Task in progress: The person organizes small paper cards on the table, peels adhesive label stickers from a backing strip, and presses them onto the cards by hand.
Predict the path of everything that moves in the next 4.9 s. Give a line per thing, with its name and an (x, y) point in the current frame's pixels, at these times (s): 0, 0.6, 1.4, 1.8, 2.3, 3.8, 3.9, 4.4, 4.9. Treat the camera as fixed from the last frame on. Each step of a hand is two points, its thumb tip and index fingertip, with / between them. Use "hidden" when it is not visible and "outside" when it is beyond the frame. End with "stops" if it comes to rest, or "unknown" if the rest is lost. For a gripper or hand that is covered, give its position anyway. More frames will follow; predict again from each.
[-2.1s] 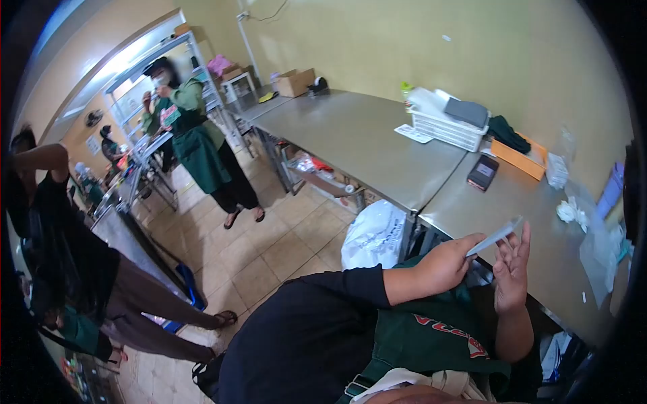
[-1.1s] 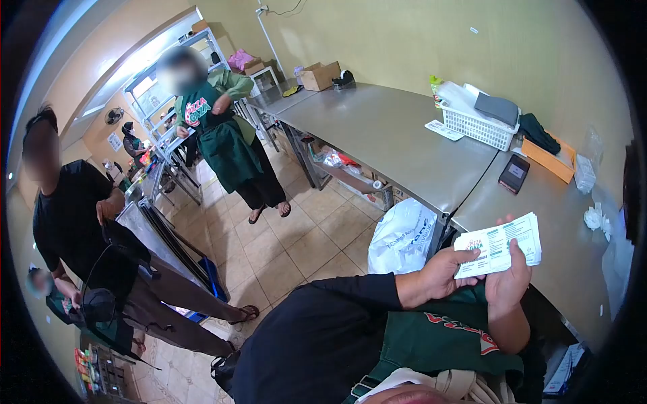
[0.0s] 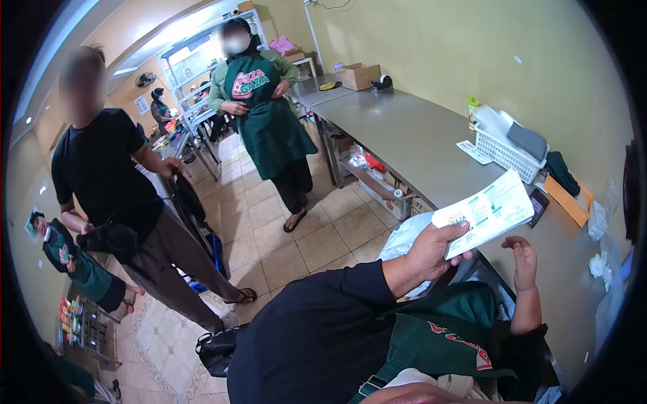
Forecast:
stack of printed paper cards: (484, 213) (488, 194) (495, 291) (492, 299) (494, 304) (501, 310) stops
left hand: (467, 221)/(476, 220) (467, 208)/(477, 188) (465, 296)/(488, 272) (465, 301)/(486, 282) (468, 306)/(488, 287) (476, 310)/(495, 292) (477, 309)/(495, 292) (477, 310)/(495, 293) (472, 308)/(493, 289)
right hand: (519, 243)/(513, 234) (532, 241)/(527, 238) (539, 242)/(533, 234) stops

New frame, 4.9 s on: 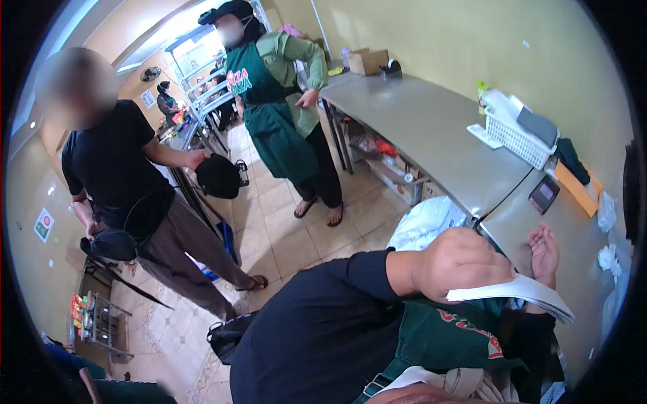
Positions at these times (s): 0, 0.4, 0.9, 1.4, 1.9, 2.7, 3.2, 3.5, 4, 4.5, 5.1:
stack of printed paper cards: (513, 291) (515, 292) (518, 286) (519, 235) (523, 224) (532, 233) (533, 238) (572, 273) (582, 280) stops
left hand: (485, 291)/(507, 272) (489, 293)/(509, 274) (493, 287)/(512, 269) (505, 236)/(505, 230) (515, 223)/(513, 225) (521, 228)/(524, 214) (523, 233)/(526, 216) (529, 218)/(531, 195) (536, 217)/(539, 197) (536, 211)/(535, 186) (534, 211)/(535, 186)
right hand: (548, 231)/(542, 223) (546, 231)/(541, 224) (545, 231)/(541, 223) (557, 229)/(545, 223) (540, 234)/(541, 226) (542, 236)/(554, 227) (540, 249)/(549, 241) (577, 289)/(585, 286) (583, 295)/(590, 291) (583, 297)/(589, 292) (577, 301)/(584, 294)

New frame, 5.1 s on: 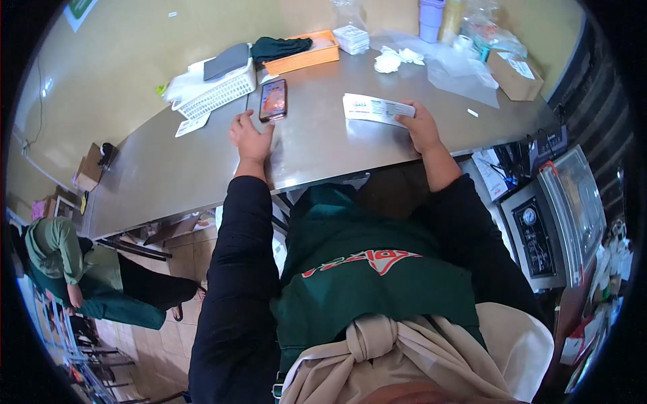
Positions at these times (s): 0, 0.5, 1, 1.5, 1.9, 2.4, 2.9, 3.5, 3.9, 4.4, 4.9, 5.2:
stack of printed paper cards: (378, 109) (376, 112) (375, 113) (375, 114) (374, 120) (381, 123) (376, 123) (402, 110) (412, 114) (395, 107) (393, 118) (411, 115)
left hand: (272, 126)/(250, 111) (274, 126)/(253, 107) (275, 126)/(254, 108) (312, 125)/(294, 100) (358, 125)/(342, 102) (355, 125)/(356, 116) (351, 126)/(354, 117) (381, 111)/(380, 103) (391, 111)/(391, 103) (381, 106)/(377, 98) (384, 111)/(376, 101) (454, 108)/(448, 99)
right hand: (397, 118)/(397, 106) (395, 120)/(393, 111) (395, 120)/(394, 111) (394, 122)/(392, 112) (393, 127)/(391, 118) (396, 129)/(397, 114) (560, 237)/(575, 234) (576, 291)/(578, 291) (570, 298)/(578, 295) (562, 300)/(572, 302) (548, 311)/(565, 311) (573, 287)/(573, 290)

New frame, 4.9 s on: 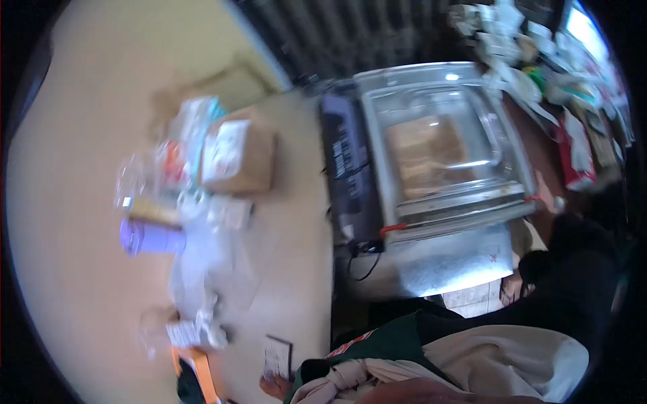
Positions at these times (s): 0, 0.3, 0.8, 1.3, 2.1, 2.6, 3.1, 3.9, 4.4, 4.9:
stack of printed paper cards: (277, 359) (279, 353) (283, 342) (288, 327) (465, 96) (463, 99) (463, 97) stops
long white strip of label stickers: (516, 89) (516, 89) (516, 89) (516, 89) (516, 89) (494, 74) (497, 74) (513, 76) (500, 73) (502, 74)
left hand: (272, 372)/(260, 370) (277, 322)/(264, 317) (292, 283)/(280, 277) (284, 294)/(278, 289) (442, 95)/(436, 88) (437, 100)/(432, 91) (440, 98)/(432, 95) (440, 98)/(433, 94) (441, 98)/(432, 94) (445, 92)/(438, 89)
right hand: (524, 198)/(534, 170) (528, 187)/(529, 183) (527, 188)/(530, 185) (530, 184)/(532, 182) (538, 176)/(537, 176) (507, 47)/(515, 42) (505, 42)/(516, 32) (518, 51)/(521, 57) (496, 40)/(500, 46) (502, 41)/(506, 45)

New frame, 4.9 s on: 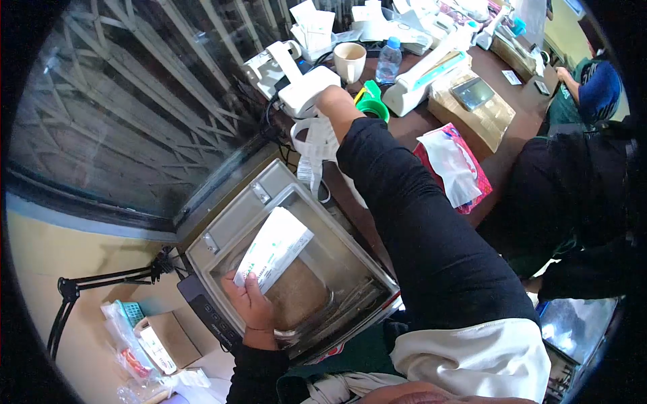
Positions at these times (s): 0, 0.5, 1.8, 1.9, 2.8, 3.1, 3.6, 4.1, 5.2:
stack of printed paper cards: (274, 249) (274, 249) (273, 249) (273, 250) (269, 401) outside outside outside outside
long white strip of label stickers: (318, 143) (330, 151) (339, 148) (344, 148) outside outside outside outside hidden
left hand: (247, 276)/(242, 271) (247, 275)/(242, 270) (249, 274)/(244, 271) (248, 274)/(243, 270) outside outside outside outside outside
right hand: (303, 97)/(313, 92) (336, 127)/(355, 107) (368, 168)/(370, 159) (372, 168)/(371, 158) unknown

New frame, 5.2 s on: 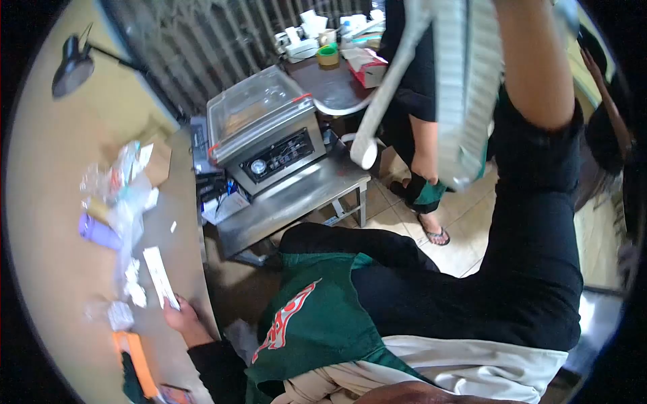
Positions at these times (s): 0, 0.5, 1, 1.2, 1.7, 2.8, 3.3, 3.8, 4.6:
stack of printed paper cards: (161, 278) (165, 281) (169, 284) (170, 285) (187, 316) (182, 328) stops
long white strip of label stickers: (460, 86) (414, 82) (363, 83) (343, 85) (136, 215) (230, 266) (176, 274) (103, 290) (108, 219)

